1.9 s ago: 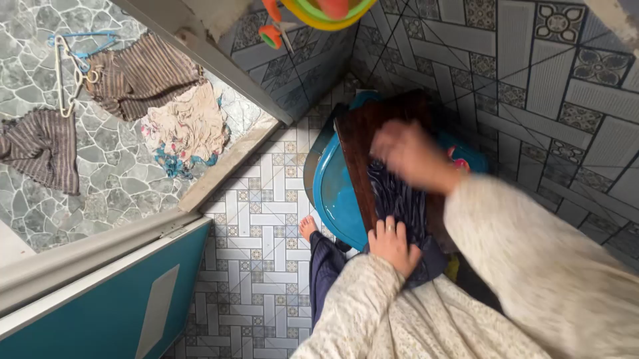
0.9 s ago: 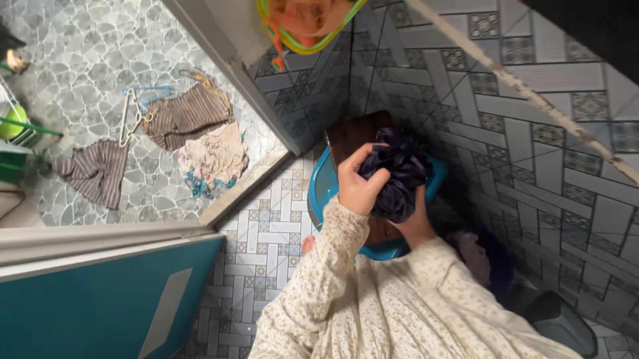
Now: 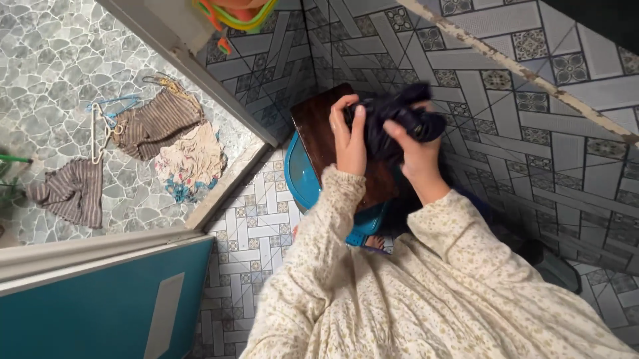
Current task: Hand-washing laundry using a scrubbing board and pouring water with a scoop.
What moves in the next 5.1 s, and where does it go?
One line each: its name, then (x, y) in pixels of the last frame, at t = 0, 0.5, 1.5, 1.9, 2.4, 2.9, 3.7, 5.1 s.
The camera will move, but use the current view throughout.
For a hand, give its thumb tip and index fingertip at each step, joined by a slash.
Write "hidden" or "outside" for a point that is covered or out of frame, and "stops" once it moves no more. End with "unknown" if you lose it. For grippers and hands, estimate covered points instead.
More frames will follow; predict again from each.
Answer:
dark navy garment: (394, 122) (364, 131) (451, 183) (471, 225) (447, 214) stops
red and blue patterned cloth: hidden hidden hidden hidden outside outside outside (403, 327)
left hand: (360, 109)/(355, 100) (362, 112)/(362, 127) (487, 157)/(477, 155) (544, 232)/(534, 208) (503, 274)/(503, 274) outside outside (357, 293)/(373, 273)
right hand: (386, 135)/(399, 109) (394, 111)/(384, 108) (517, 175)/(503, 163) (558, 241)/(579, 230) (514, 310)/(520, 302) outside outside outside/(369, 336)

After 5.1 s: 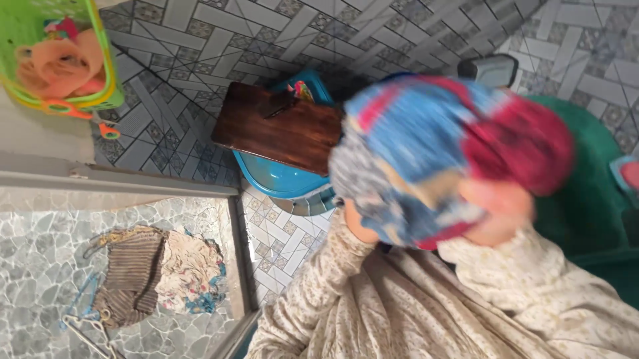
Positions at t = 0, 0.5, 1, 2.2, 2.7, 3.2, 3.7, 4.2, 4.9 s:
red and blue patterned cloth: (444, 160) (326, 146) (312, 139) (331, 90) (296, 128) (288, 116) (302, 138) (291, 117) (295, 117)
dark scrub brush: (279, 104) (279, 104) (279, 104) (279, 104) (279, 104) (279, 104) (279, 104) (279, 104) (310, 86)
left hand: (393, 180)/(387, 150) (325, 170)/(313, 153) (286, 164)/(295, 146) (296, 127)/(270, 110) (327, 148)/(302, 137) (311, 95)/(282, 71) (318, 135)/(295, 128) (299, 116)/(280, 108) (292, 120)/(280, 113)
right hand: (450, 175)/(426, 171) (366, 92)/(344, 94) (421, 164)/(403, 165) unknown

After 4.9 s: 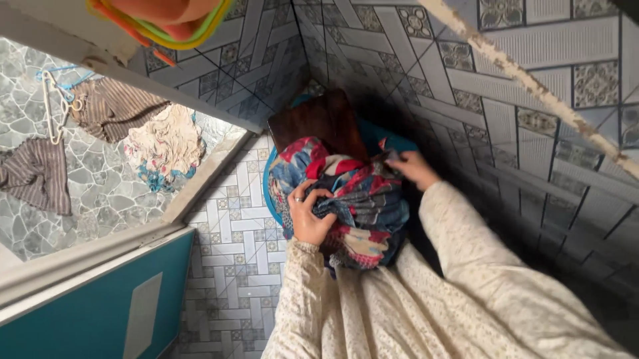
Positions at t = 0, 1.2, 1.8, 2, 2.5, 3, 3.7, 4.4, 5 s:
red and blue patterned cloth: (341, 199) (296, 196) (331, 194) (330, 189) (306, 191) (317, 190) (319, 198) (303, 184) (329, 192)
dark scrub brush: (393, 158) outside outside stops
pink detergent packet: (384, 148) outside outside stops
left hand: (331, 212)/(329, 196) (323, 222)/(329, 180) (330, 207)/(329, 174) (329, 214)/(315, 186) (309, 194)/(293, 182) (298, 165)/(299, 164) (284, 164)/(274, 166) (295, 166)/(280, 154) (314, 149)/(311, 148)
right hand: (388, 159)/(389, 154) outside (383, 139)/(376, 132) (387, 178)/(379, 175) (320, 200)/(317, 178) (319, 165)/(323, 165) (301, 160)/(311, 145) (322, 156)/(319, 147) (325, 140)/(329, 147)

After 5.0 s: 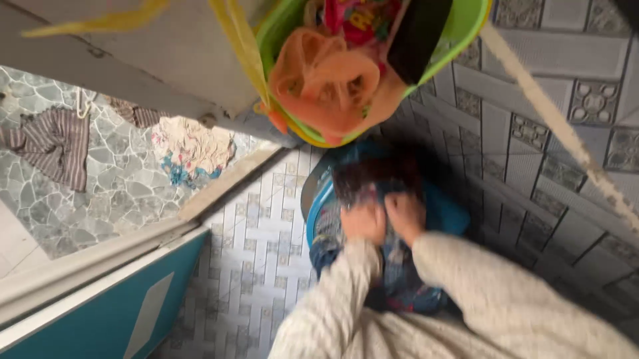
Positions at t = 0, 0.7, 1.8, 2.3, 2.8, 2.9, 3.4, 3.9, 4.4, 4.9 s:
red and blue patterned cloth: (384, 249) (369, 237) (375, 226) (374, 220) (369, 236) (370, 234) (371, 223) (397, 255) (382, 226) (387, 243)
left hand: (381, 205)/(375, 201) (328, 252)/(313, 235) (389, 259)/(386, 245) (383, 227)/(376, 234) (348, 260)/(338, 239) (325, 270)/(311, 253) (347, 280)/(343, 262) (380, 310)/(386, 295) (366, 283)/(349, 260) (332, 272)/(325, 262)
right hand: (390, 193)/(390, 199) (405, 220)/(412, 202) (392, 262)/(404, 247) (389, 224)/(393, 231) (413, 235)/(415, 220) (443, 246)/(445, 232) (411, 285)/(425, 266) (478, 307)/(475, 288) (424, 262)/(442, 237) (377, 336)/(380, 315)

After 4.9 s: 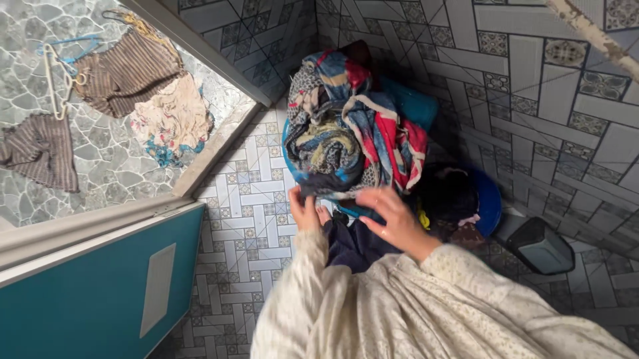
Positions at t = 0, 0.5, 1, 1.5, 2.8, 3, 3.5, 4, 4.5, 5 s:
red and blue patterned cloth: (351, 128) (349, 105) (342, 122) (348, 128) (339, 110) (340, 107) (328, 116) (340, 127) (339, 126) (346, 118)
left hand: (315, 192)/(307, 185) (356, 129)/(351, 124) (349, 117)/(350, 130) (345, 119)/(343, 123) (348, 134)/(334, 119) (347, 132)/(342, 123) (327, 94)/(332, 108) (283, 137)/(280, 140) (293, 152)/(293, 148) (337, 136)/(345, 143)
right hand: (360, 223)/(359, 202) (362, 134)/(364, 124) (353, 115)/(360, 125) (408, 118)/(405, 113) (360, 128)/(361, 104) (356, 144)/(367, 125) (336, 96)/(345, 100) (414, 118)/(416, 102) (412, 165)/(420, 143) (349, 153)/(352, 140)

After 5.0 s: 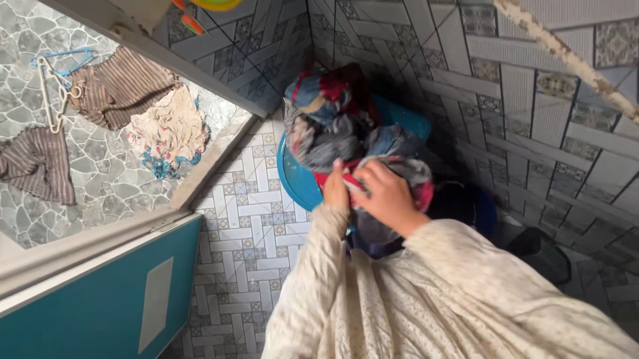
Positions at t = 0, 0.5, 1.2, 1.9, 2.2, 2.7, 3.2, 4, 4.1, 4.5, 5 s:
red and blue patterned cloth: (351, 150) (346, 141) (355, 144) (387, 146) (343, 138) (334, 135) (337, 136) (342, 146) (341, 150) (341, 153) (343, 170)
left hand: (342, 167)/(350, 173) (331, 162)/(332, 155) (314, 106)/(287, 99) (397, 229)/(385, 176) (375, 185)/(370, 156) (351, 161)/(338, 140) (339, 146)/(335, 147) (369, 228)/(374, 194) (367, 222)/(371, 193) (359, 203)/(361, 191) (360, 189)/(354, 175)
right hand: (356, 190)/(359, 177) (334, 163)/(337, 158) (327, 141)/(335, 143) (382, 149)/(385, 129) (419, 130)/(419, 111) (353, 163)/(355, 160) (353, 148)/(359, 150) (381, 226)/(398, 190) (386, 215)/(394, 191) (385, 207)/(386, 198) (396, 222)/(403, 210)

